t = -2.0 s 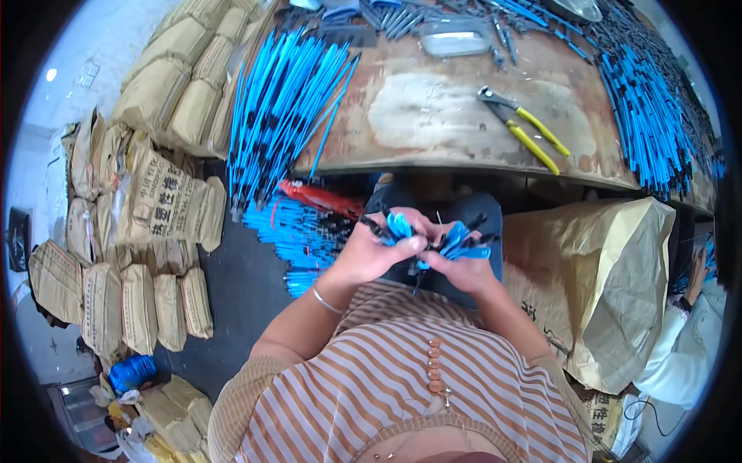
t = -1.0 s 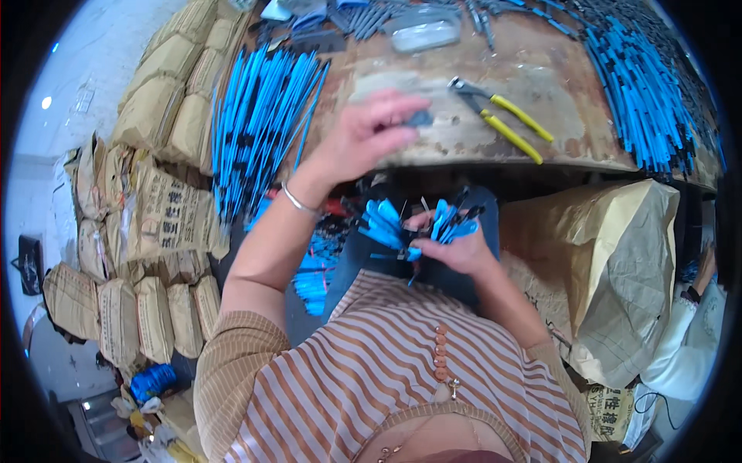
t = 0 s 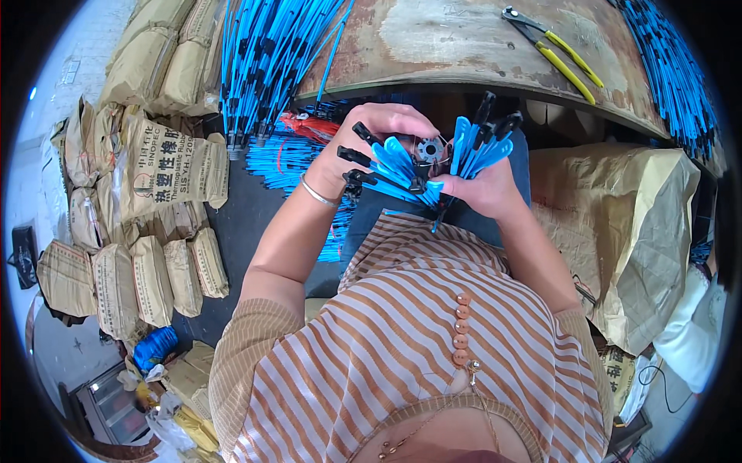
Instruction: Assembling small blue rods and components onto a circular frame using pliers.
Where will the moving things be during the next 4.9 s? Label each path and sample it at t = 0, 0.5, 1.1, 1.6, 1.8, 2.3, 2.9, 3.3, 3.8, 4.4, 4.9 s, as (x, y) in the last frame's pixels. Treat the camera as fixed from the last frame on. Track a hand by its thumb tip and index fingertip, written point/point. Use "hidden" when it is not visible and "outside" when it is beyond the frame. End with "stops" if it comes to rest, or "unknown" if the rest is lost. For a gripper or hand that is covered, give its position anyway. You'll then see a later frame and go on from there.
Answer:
bundle of blue umbrella ribs: (431, 168) (434, 159) (437, 163) (456, 189) (460, 189) (467, 197) (462, 165) (447, 166) (442, 165) (439, 174) (446, 159)
gray notched plastic hub: (430, 150) (428, 139) (430, 153) (452, 169) (461, 168) (466, 183) (472, 160) (448, 162) (440, 161) (436, 172) (438, 159)
left hand: (417, 162)/(437, 133) (403, 163)/(424, 130) (435, 175)/(437, 146) (446, 189)/(455, 158) (452, 188)/(463, 157) (448, 201)/(466, 156) (428, 145)/(441, 110) (445, 181)/(445, 146) (442, 183)/(437, 154) (447, 186)/(440, 161) (451, 175)/(449, 151)
right hand: (432, 187)/(439, 159) (430, 173)/(444, 152) (451, 196)/(453, 164) (469, 194)/(470, 180) (468, 189)/(473, 174) (471, 204)/(471, 175) (458, 191)/(443, 146) (446, 188)/(449, 151) (453, 177)/(458, 170) (466, 194)/(446, 175) (541, 73)/(535, 49)

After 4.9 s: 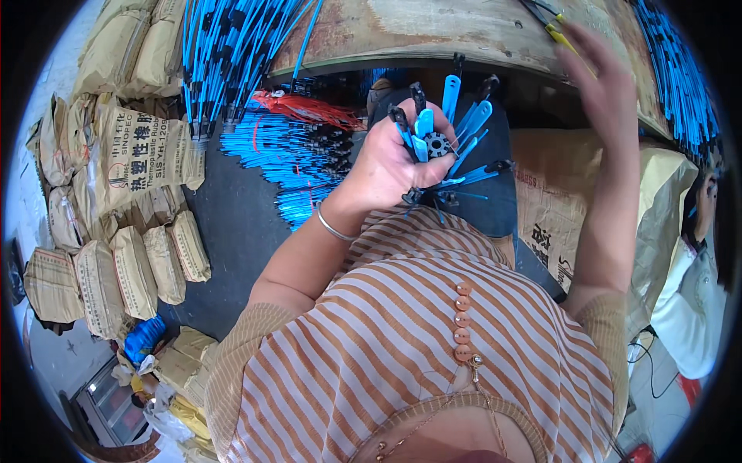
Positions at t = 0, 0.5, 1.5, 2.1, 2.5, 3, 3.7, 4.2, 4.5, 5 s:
bundle of blue umbrella ribs: (446, 145) (460, 164) (461, 143) (451, 156) (455, 155) (458, 150) (437, 142) stops
gray notched plastic hub: (437, 145) (449, 162) (458, 149) (442, 155) (448, 159) (452, 154) (434, 144) stops
yellow-handled pliers: (553, 24) (643, 72) (515, 171) (494, 205) (499, 188) (509, 177) (506, 185) (501, 192) (496, 195) (494, 216)
left hand: (451, 163)/(450, 137) (464, 181)/(471, 159) (472, 176)/(470, 144) (458, 192)/(466, 166) (460, 184)/(469, 158) (463, 188)/(474, 156) (446, 183)/(453, 152) stops
right hand: (556, 60)/(552, 35) (628, 57)/(618, 33) (528, 188)/(525, 158) (515, 257)/(478, 203) (517, 215)/(502, 156) (534, 198)/(521, 146) (526, 237)/(502, 192) (516, 248)/(500, 198) (513, 245)/(488, 197) (522, 257)/(476, 218)

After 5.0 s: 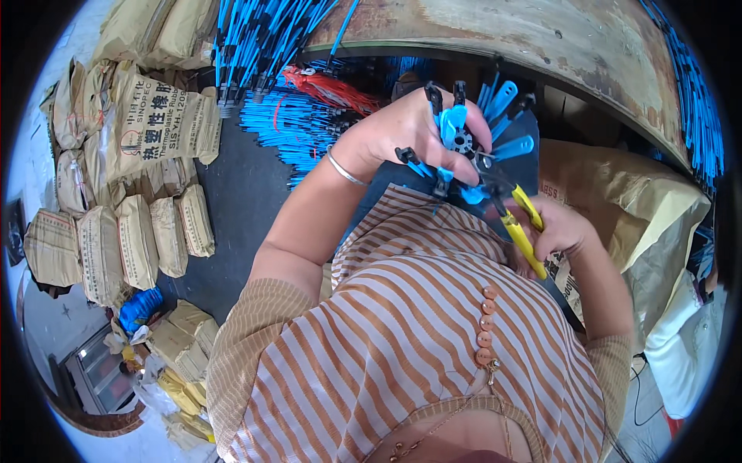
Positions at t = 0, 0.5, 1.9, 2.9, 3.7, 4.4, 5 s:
bundle of blue umbrella ribs: (464, 139) (472, 131) (291, 14) hidden hidden hidden hidden
yellow-handled pliers: (514, 216) (531, 184) (646, 104) (614, 38) stops
left hand: (467, 181)/(478, 150) (483, 172)/(483, 140) outside outside (580, 90)/(600, 66) (595, 92)/(614, 71) (593, 94)/(609, 74)
right hand: (537, 261)/(495, 217) (553, 213)/(536, 159) (642, 143)/(650, 105) (674, 75)/(674, 79) unknown

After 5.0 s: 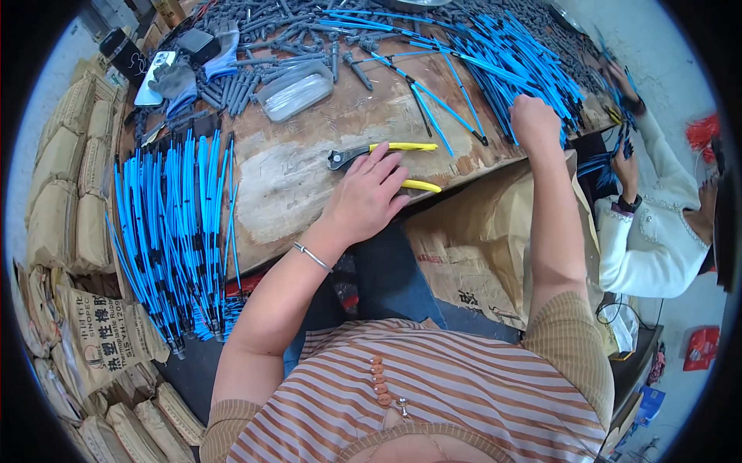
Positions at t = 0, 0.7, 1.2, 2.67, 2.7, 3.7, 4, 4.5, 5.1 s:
bunch of blue ribs with black tips: hidden (383, 131) (383, 132) (333, 284) (338, 289) (316, 221) (315, 225) (320, 221) (329, 220)
left hand: (401, 198)/(404, 172) (374, 181)/(371, 170) (368, 175)/(364, 165) (340, 271)/(346, 259) (339, 282)/(346, 272) (306, 212)/(316, 201) (301, 198)/(310, 188) (308, 181)/(316, 168) (324, 217)/(322, 199)
right hand: (518, 105)/(525, 107) (461, 94)/(461, 88) (491, 22)/(500, 24) (415, 168)/(405, 148) (403, 169)/(392, 149) (406, 92)/(412, 90) (408, 96)/(413, 95) (436, 190)/(424, 179) (424, 85)/(439, 79)

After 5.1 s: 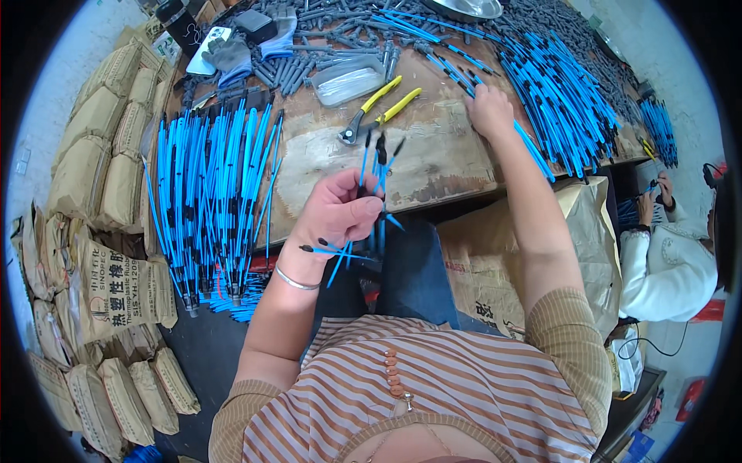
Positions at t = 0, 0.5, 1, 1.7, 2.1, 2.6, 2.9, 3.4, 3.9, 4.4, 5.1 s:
bunch of blue ribs with black tips: (369, 203) (352, 192) (370, 193) (363, 178) (351, 164) (345, 181) (352, 198) (363, 195) (352, 197) (386, 195) (380, 184)
left hand: (365, 199)/(366, 181) (350, 173)/(355, 154) (351, 184)/(357, 169) (356, 169)/(359, 149) (345, 163)/(341, 134) (339, 181)/(346, 166) (339, 185)/(346, 172) (350, 187)/(359, 174) (341, 165)/(350, 154) (369, 198)/(373, 173) (369, 162)/(375, 142)
right hand: (470, 94)/(485, 90) (483, 143)/(474, 159) (515, 113)/(518, 116) (435, 194)/(440, 184) (433, 123)/(432, 115) (483, 33)/(483, 30) (510, 82)/(500, 76) (474, 98)/(480, 85) (491, 157)/(495, 146) (545, 102)/(549, 103) (483, 170)/(472, 173)

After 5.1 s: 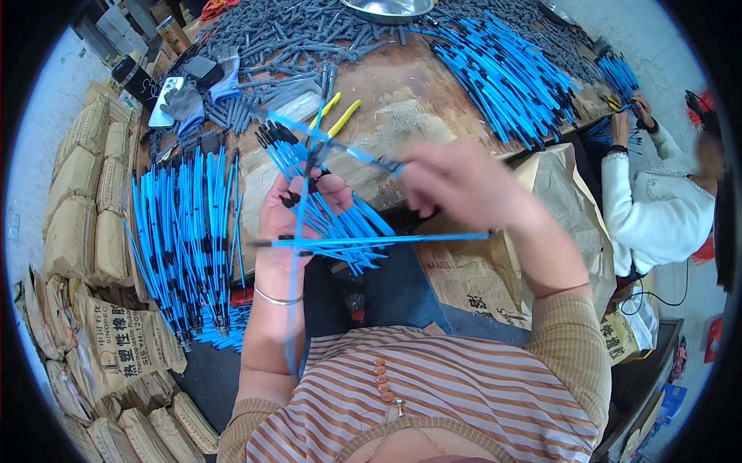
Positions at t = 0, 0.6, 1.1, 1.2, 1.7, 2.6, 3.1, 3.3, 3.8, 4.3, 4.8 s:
bunch of blue ribs with black tips: (321, 203) (311, 223) (291, 249) (289, 235) (302, 217) (311, 250) (309, 237) (318, 305) (296, 245) stops
left hand: (310, 183)/(313, 163) (328, 226)/(318, 189) (303, 256)/(292, 229) (307, 236)/(297, 214) (314, 218)/(311, 197) (314, 269)/(306, 242) (325, 240)/(322, 226) (331, 274)/(335, 267) (301, 237)/(305, 222) (308, 244)/(311, 230) (307, 246)/(308, 231)
right hand: (416, 168)/(409, 173) (487, 89)/(498, 81) (406, 120)/(409, 102) (410, 109)/(415, 94) (449, 82)/(452, 82) (355, 261)/(350, 257) (320, 199)/(291, 176) (299, 262)/(260, 250) (305, 97)/(305, 93) (294, 90)/(298, 85) (315, 208)/(304, 206)

